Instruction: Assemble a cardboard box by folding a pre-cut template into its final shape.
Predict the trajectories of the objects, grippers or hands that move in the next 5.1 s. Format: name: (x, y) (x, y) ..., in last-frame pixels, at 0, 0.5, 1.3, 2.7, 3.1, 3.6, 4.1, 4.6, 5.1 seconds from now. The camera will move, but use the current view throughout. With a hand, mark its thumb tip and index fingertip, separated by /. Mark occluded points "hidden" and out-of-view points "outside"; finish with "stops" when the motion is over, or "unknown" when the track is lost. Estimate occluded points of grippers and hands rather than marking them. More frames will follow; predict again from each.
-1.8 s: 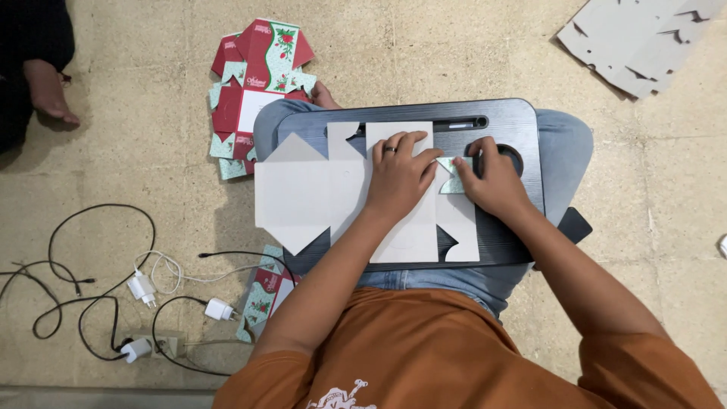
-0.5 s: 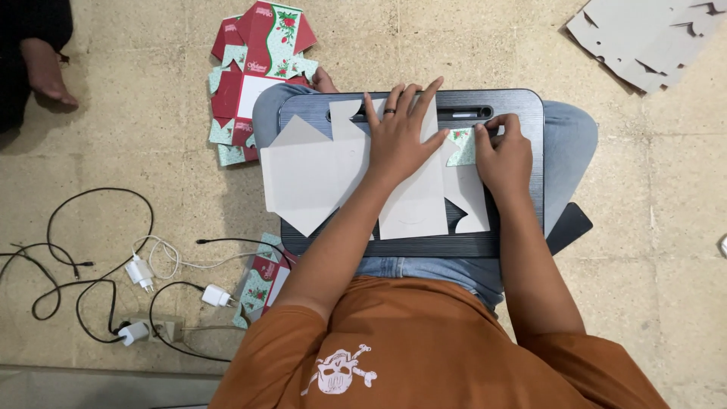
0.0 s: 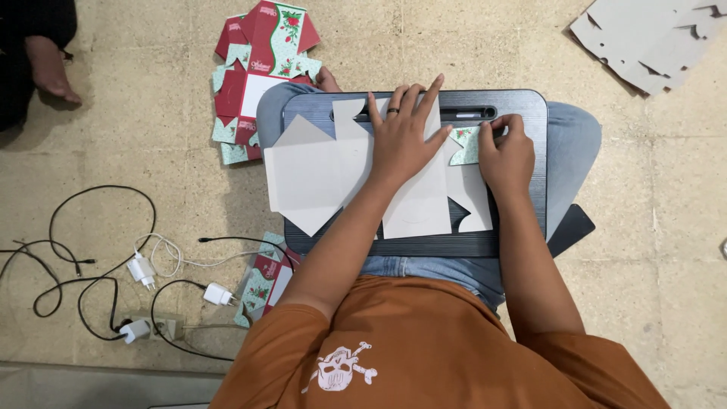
red and mint cardboard gift box template: (386, 170) (388, 169) (390, 162) (393, 170) (394, 171) (395, 171) (397, 168) (407, 168) (414, 145)
left hand: (450, 127)/(439, 80) (416, 119)/(416, 81) (416, 147)/(424, 150) (403, 129)/(401, 91) (414, 130)/(402, 91) (421, 131)/(406, 91) (389, 134)/(379, 87) (387, 127)/(399, 116) (424, 102)/(430, 80)
right hand: (486, 125)/(492, 133) (480, 123)/(495, 133) (479, 117)/(482, 113) (448, 130)/(468, 96) (437, 134)/(467, 93) (428, 135)/(472, 92) (457, 133)/(462, 111) (468, 126)/(469, 111) (449, 152)/(447, 107)

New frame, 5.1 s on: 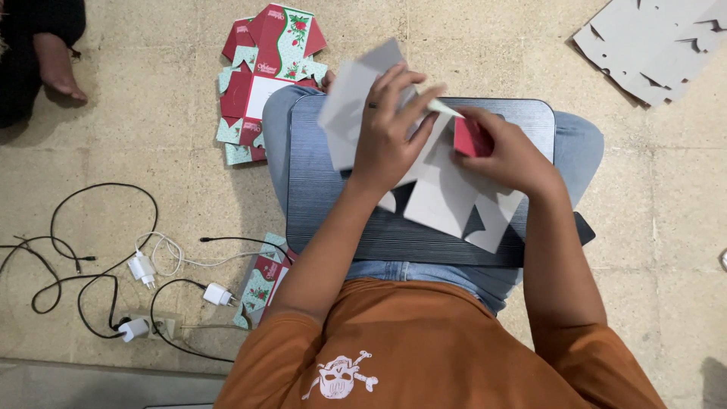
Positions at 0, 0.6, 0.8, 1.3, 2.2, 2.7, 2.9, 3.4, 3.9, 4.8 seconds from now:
red and mint cardboard gift box template: (423, 150) (422, 124) (406, 138) (406, 143) (397, 141) (398, 144) (398, 145) (399, 144) (404, 140) (404, 129)
left hand: (435, 109)/(441, 86) (354, 169)/(376, 147) (377, 185)/(394, 170) (412, 169)/(409, 165) (437, 152)/(445, 141) (445, 155)/(442, 156) (438, 152)/(435, 145) (432, 151)/(426, 156) (404, 231)/(404, 172) (417, 155)/(424, 145)
right hand: (457, 158)/(455, 114) (456, 123)/(455, 86) (450, 121)/(438, 98) (542, 140)/(515, 113) (482, 138)/(474, 127) (476, 138)/(468, 124) (468, 141)/(461, 126) (458, 148)/(445, 138) (467, 143)/(459, 136) (459, 148)/(456, 140)

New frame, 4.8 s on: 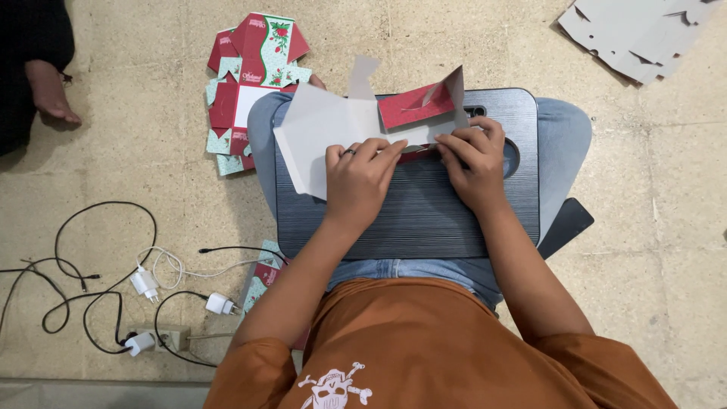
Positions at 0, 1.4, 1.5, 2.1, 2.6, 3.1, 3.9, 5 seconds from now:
red and mint cardboard gift box template: (384, 127) (416, 139) (412, 143) (457, 108) (450, 103) (450, 103) (445, 103) (453, 106)
left hand: (397, 153)/(404, 142) (363, 153)/(384, 125) (360, 139)/(388, 121) (419, 181)/(409, 134) (392, 143)/(396, 134) (392, 147)/(392, 140) (393, 148)/(387, 158) (407, 148)/(412, 143)
right hand: (441, 142)/(437, 135) (458, 158)/(446, 130) (452, 163)/(433, 132) (473, 140)/(477, 98) (453, 147)/(452, 109) (435, 151)/(438, 121) (425, 157)/(433, 130) (476, 172)/(468, 166)

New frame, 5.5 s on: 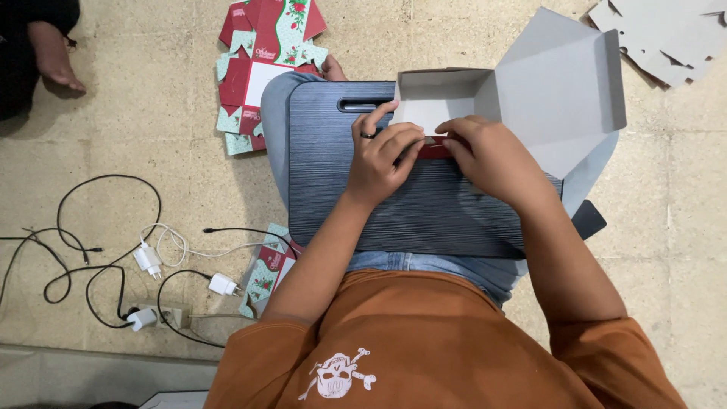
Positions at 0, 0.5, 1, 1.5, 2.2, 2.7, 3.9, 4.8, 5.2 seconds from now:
red and mint cardboard gift box template: (483, 108) (485, 110) (486, 112) (488, 115) (481, 98) (476, 99) (468, 109) (463, 126) (460, 128)
left hand: (422, 140)/(425, 137) (429, 145)/(437, 137) (428, 150)/(437, 125) (428, 152)/(442, 131) (430, 142)/(440, 134) (435, 141)/(446, 128) (439, 169)/(430, 165) (406, 134)/(421, 112) (403, 130)/(420, 114)
right hand: (447, 140)/(443, 129) (442, 143)/(433, 128) (502, 198)/(498, 185) (483, 181)/(484, 148) (464, 149)/(470, 119) (453, 152)/(456, 145) (456, 153)/(459, 146) (457, 163)/(455, 151) (454, 169)/(463, 130)

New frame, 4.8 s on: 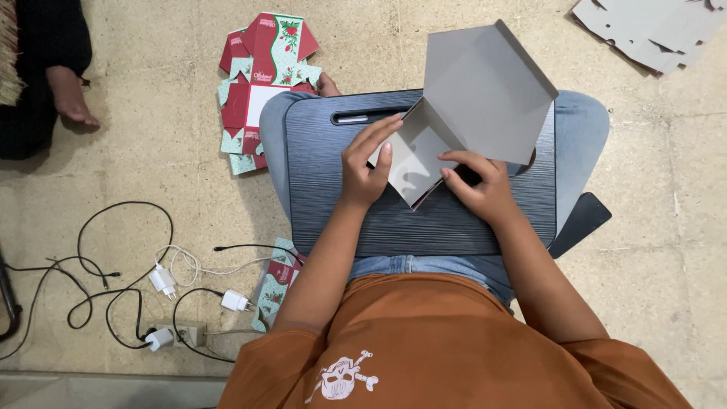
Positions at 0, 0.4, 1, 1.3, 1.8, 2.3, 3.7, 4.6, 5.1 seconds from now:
red and mint cardboard gift box template: (443, 131) (441, 133) (457, 134) (491, 135) (447, 133) (441, 135) (436, 137) (440, 148) (439, 149)
left hand: (388, 142)/(401, 121) (384, 139)/(401, 122) (401, 154)/(396, 118) (422, 206)/(391, 112) (439, 200)/(384, 113) (435, 195)/(387, 109) (430, 166)/(402, 122) (444, 195)/(406, 141) (442, 198)/(404, 140)
right hand: (443, 166)/(439, 155) (440, 173)/(445, 134) (480, 142)/(495, 135) (508, 135)/(533, 139) (477, 171)/(480, 143) (493, 223)/(471, 129) (503, 183)/(473, 138) (456, 153)/(474, 108) (454, 155)/(467, 108)

